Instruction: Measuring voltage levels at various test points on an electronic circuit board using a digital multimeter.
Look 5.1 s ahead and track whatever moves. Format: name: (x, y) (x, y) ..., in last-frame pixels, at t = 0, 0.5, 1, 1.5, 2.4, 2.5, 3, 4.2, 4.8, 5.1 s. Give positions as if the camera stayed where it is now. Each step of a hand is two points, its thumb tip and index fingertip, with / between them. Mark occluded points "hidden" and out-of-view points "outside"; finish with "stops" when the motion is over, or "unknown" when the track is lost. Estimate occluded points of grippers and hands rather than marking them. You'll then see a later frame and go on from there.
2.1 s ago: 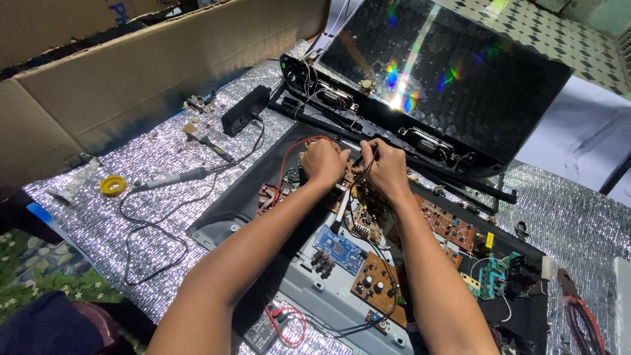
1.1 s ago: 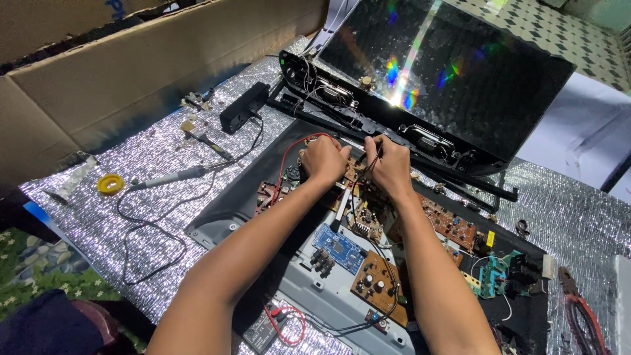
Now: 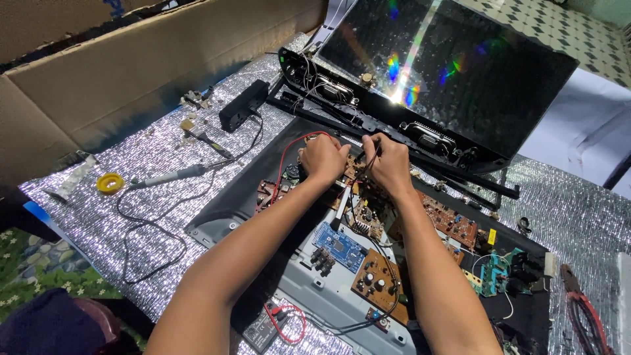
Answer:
left hand: (348, 147)/(344, 153) (346, 145)/(342, 151) (346, 148)/(342, 153) (347, 143)/(341, 147) (344, 145)/(340, 150) (344, 145)/(339, 150) (339, 145)/(334, 151) stops

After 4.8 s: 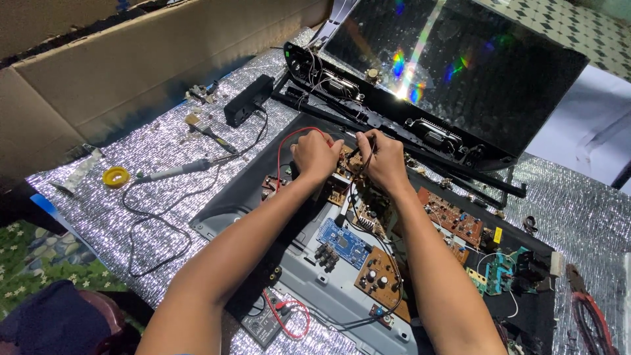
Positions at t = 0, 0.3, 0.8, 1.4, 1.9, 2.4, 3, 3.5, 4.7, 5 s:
red multimeter probe: (330, 142) (332, 143) (331, 142) (332, 145) (332, 143) (334, 143) (345, 152) (352, 152) stops
black multimeter probe: (372, 144) (372, 144) (372, 143) (373, 142) (375, 143) (382, 142) (382, 152) (376, 156) stops
left hand: (341, 143)/(337, 150) (342, 143)/(338, 150) (342, 143)/(338, 151) (344, 144)/(339, 151) (343, 143)/(339, 150) (349, 144)/(344, 151) (361, 152)/(356, 158) (364, 153)/(358, 158) (367, 155)/(361, 161) (369, 156)/(363, 161)
right hand: (359, 133)/(359, 145) (359, 133)/(359, 145) (359, 133)/(360, 144) (361, 132)/(362, 144) (362, 134)/(363, 146) (370, 129)/(370, 142) (376, 139)/(380, 148) (371, 148)/(375, 154) stops

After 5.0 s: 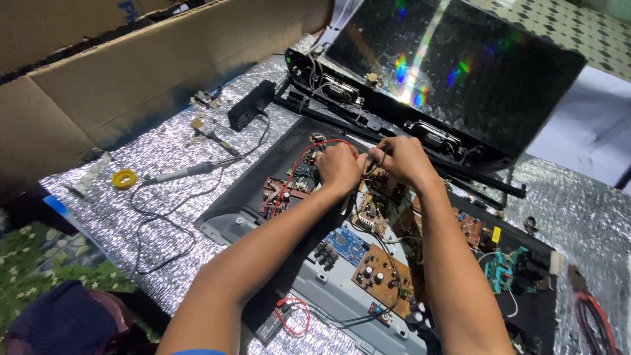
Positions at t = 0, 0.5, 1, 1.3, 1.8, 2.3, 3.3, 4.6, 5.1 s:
red multimeter probe: (354, 153) (354, 153) (354, 154) (355, 154) (352, 155) (351, 153) (345, 142) (349, 149) (352, 143)
left hand: (367, 159)/(361, 163) (366, 158)/(361, 163) (366, 159)/(361, 164) (367, 159)/(361, 165) (363, 158)/(358, 164) (363, 158)/(357, 164) (357, 147)/(352, 153) (360, 154)/(356, 160) (363, 147)/(359, 152)

